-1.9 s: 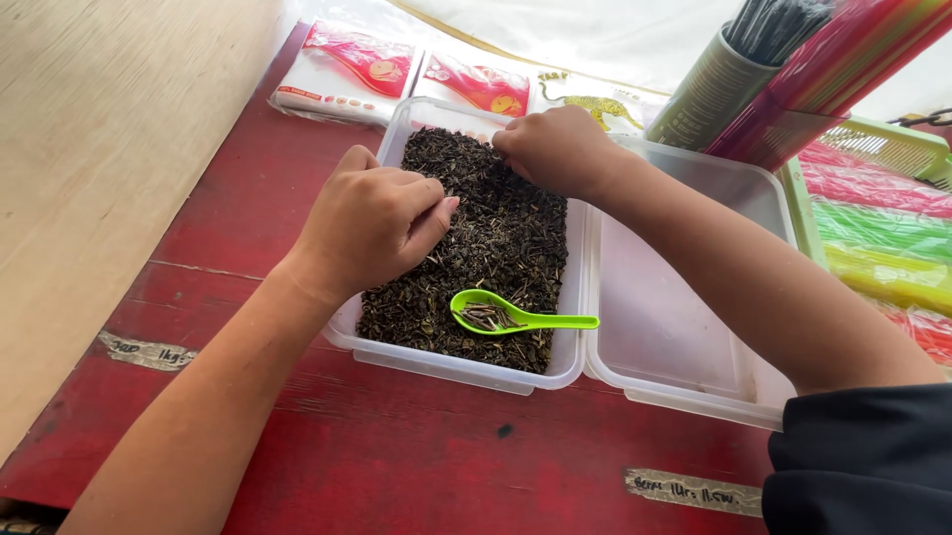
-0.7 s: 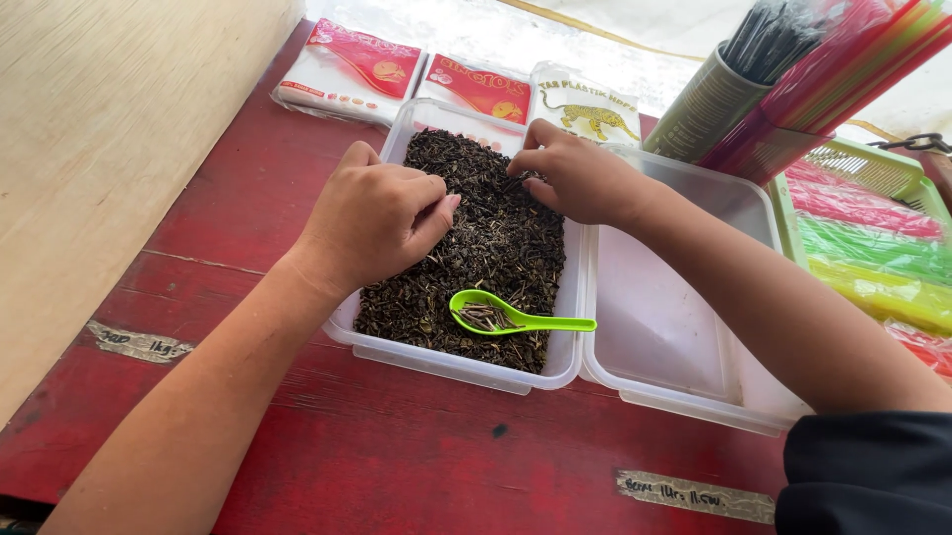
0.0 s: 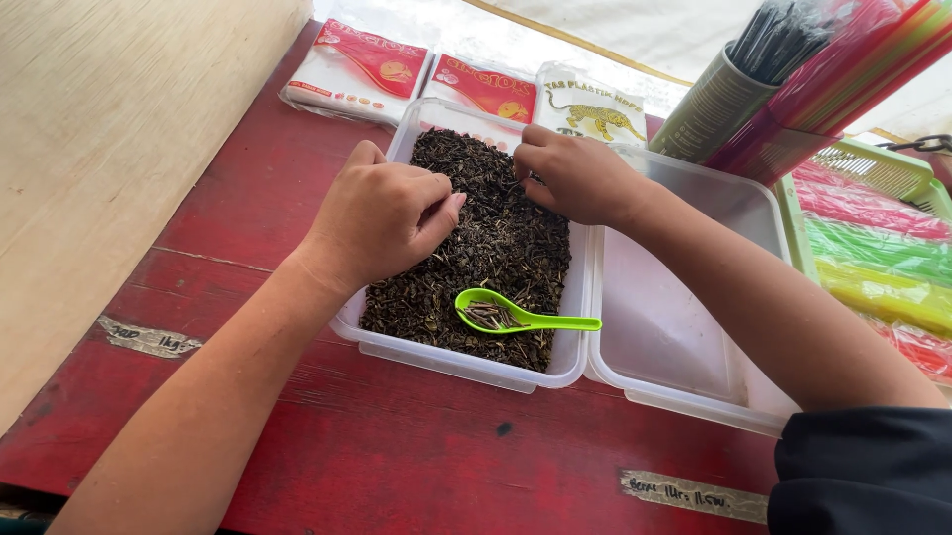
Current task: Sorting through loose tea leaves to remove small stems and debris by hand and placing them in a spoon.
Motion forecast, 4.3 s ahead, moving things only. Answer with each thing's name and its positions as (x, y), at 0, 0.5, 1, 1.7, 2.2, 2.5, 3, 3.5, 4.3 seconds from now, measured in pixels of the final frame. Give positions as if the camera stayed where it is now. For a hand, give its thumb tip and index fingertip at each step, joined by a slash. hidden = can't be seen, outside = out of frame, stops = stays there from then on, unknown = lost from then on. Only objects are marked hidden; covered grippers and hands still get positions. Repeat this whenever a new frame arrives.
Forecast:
left hand: (453, 197)/(428, 217) (454, 200)/(429, 216) (452, 198)/(426, 216) (451, 196)/(425, 221) (450, 196)/(425, 218) (452, 197)/(427, 218) (451, 196)/(425, 219) (451, 198)/(426, 221) (451, 184)/(404, 215)
right hand: (524, 189)/(528, 178) (557, 218)/(565, 197) (604, 314)/(613, 302) (609, 325)/(615, 315) (592, 298)/(596, 296) (553, 271)/(551, 268) (538, 292)/(538, 286) (552, 270)/(556, 265) (625, 326)/(631, 325)

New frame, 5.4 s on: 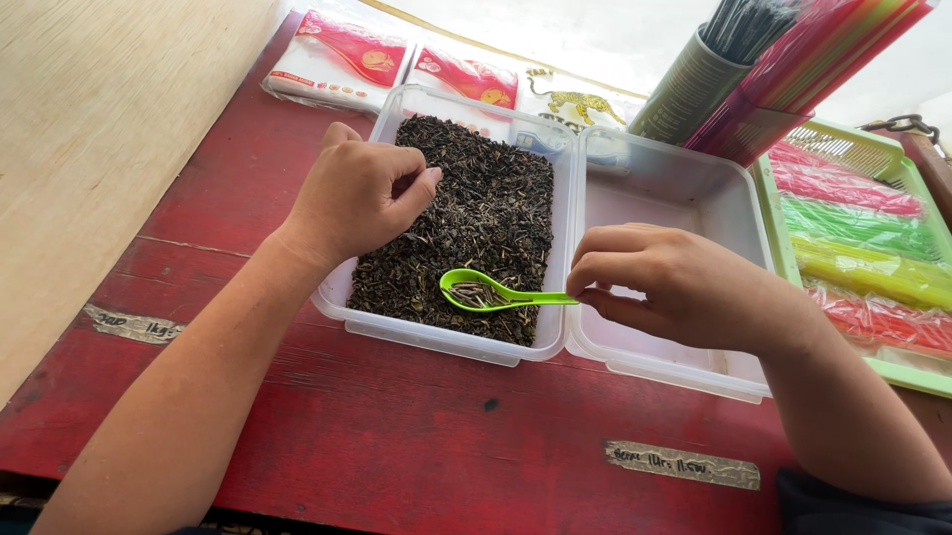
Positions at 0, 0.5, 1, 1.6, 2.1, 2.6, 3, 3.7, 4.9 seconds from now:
thin dark tea stem: hidden hidden hidden hidden hidden hidden hidden (573, 308) (596, 291)
left hand: (435, 172)/(394, 201) (432, 194)/(433, 188) (421, 202)/(423, 192) (426, 210)/(425, 205) (430, 191)/(423, 186) (433, 176)/(439, 181) (457, 186)/(459, 194) (550, 291)/(556, 301) (468, 236)/(483, 235)
right hand: (580, 300)/(579, 300) (593, 299)/(589, 295) (559, 237)/(557, 238) (532, 244)/(537, 246) (548, 245)/(552, 238) (588, 336)/(592, 327) (520, 469)/(521, 464) (578, 336)/(590, 318) (614, 302)/(599, 279)

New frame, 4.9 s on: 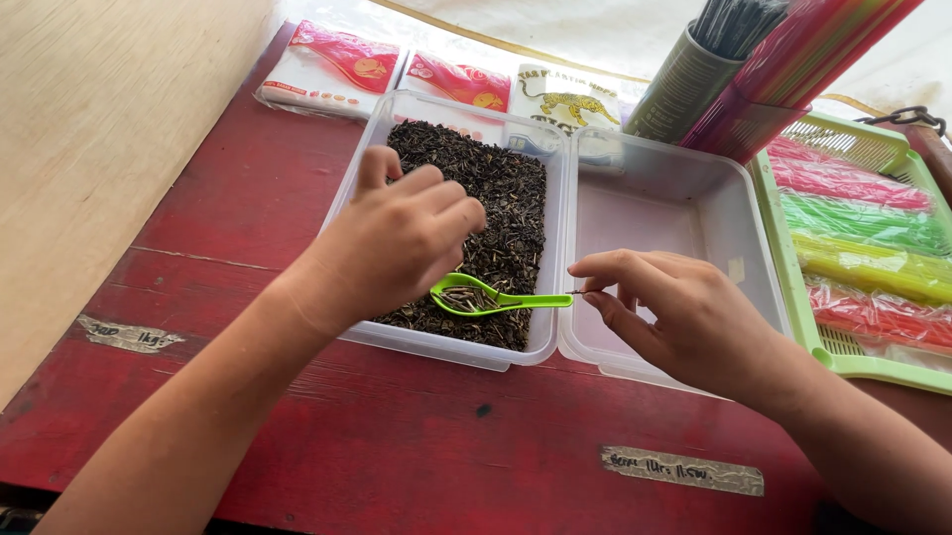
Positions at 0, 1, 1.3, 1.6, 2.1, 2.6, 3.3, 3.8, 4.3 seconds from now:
left hand: (451, 238)/(465, 237) (447, 212)/(436, 201) (443, 200)/(431, 200) (425, 182)/(415, 191) (412, 167)/(409, 175) (406, 156)/(406, 165) (405, 175)/(401, 171) (409, 177)/(396, 179) (408, 178)/(396, 180)
right hand: (598, 302)/(582, 278) (582, 306)/(567, 284) (577, 316)/(565, 291) (585, 310)/(578, 293) (600, 296)/(597, 278) (613, 263)/(611, 255) (496, 191)/(501, 183) (462, 181)/(470, 172) (472, 169)/(477, 164)

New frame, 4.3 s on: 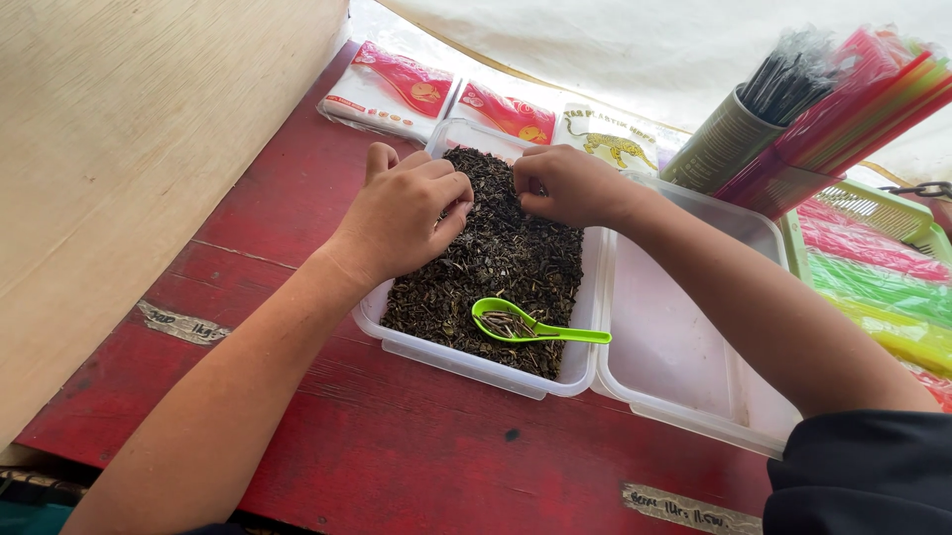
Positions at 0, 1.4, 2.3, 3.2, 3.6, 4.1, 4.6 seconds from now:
right hand: (522, 200)/(527, 196) (526, 225)/(531, 219) (625, 326)/(619, 327) (614, 333)/(610, 335) (569, 235)/(571, 236) (511, 200)/(521, 192) (514, 204)/(521, 197)

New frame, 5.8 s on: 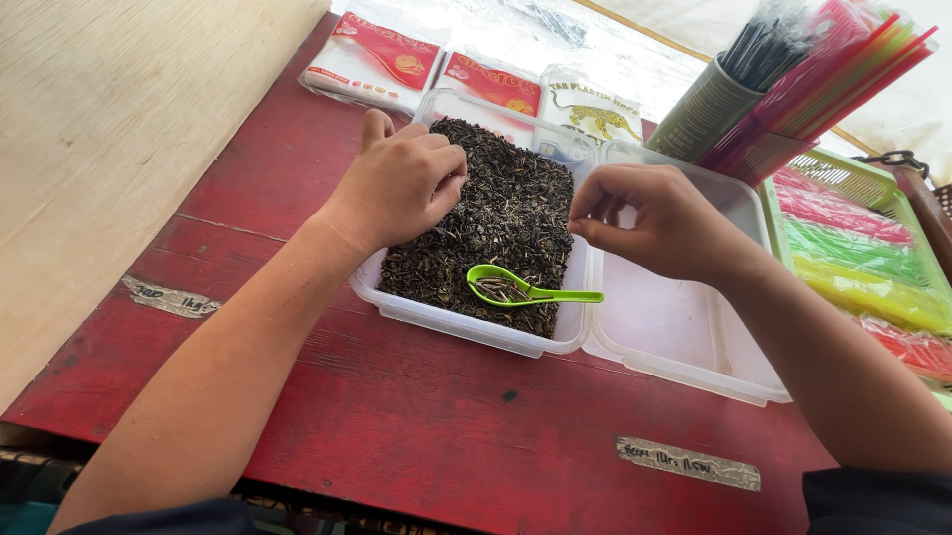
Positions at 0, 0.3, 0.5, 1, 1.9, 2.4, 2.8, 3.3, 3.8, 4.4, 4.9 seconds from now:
small tea stem: (567, 227) (599, 279) (599, 289) (597, 292) hidden hidden hidden hidden hidden hidden hidden
right hand: (578, 226)/(577, 219) (609, 279)/(603, 276) (610, 290)/(603, 287) (606, 293)/(604, 293) (618, 291)/(615, 287) (605, 264)/(606, 262) (535, 170)/(541, 167) (517, 179)/(508, 176) (522, 176)/(510, 176) (522, 168)/(515, 158) (520, 168)/(511, 163)

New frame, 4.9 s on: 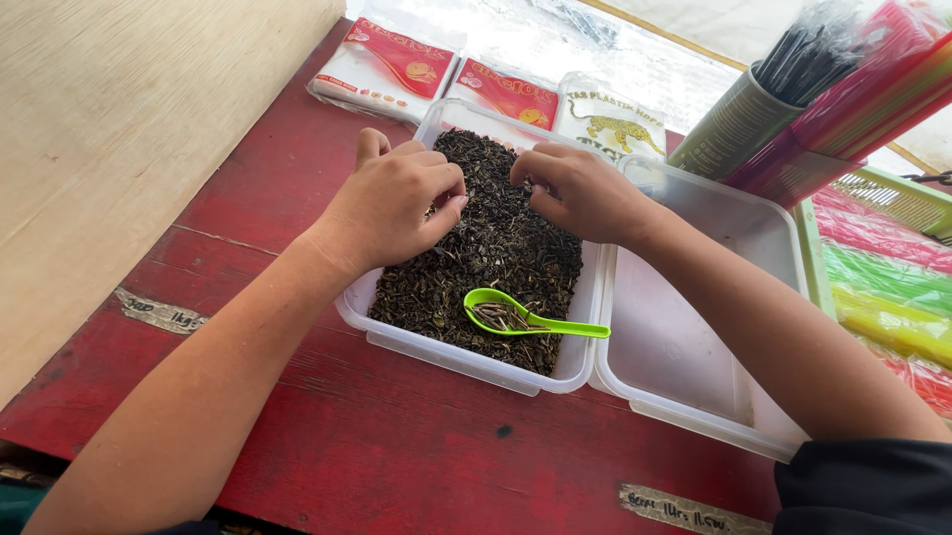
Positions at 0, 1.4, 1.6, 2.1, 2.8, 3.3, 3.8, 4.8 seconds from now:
right hand: (529, 188)/(520, 182) (538, 225)/(546, 228) (595, 300)/(602, 306) (617, 337)/(628, 334) (624, 349)/(609, 343) (613, 347)/(615, 344) (616, 356)/(608, 342) (646, 352)/(635, 339)

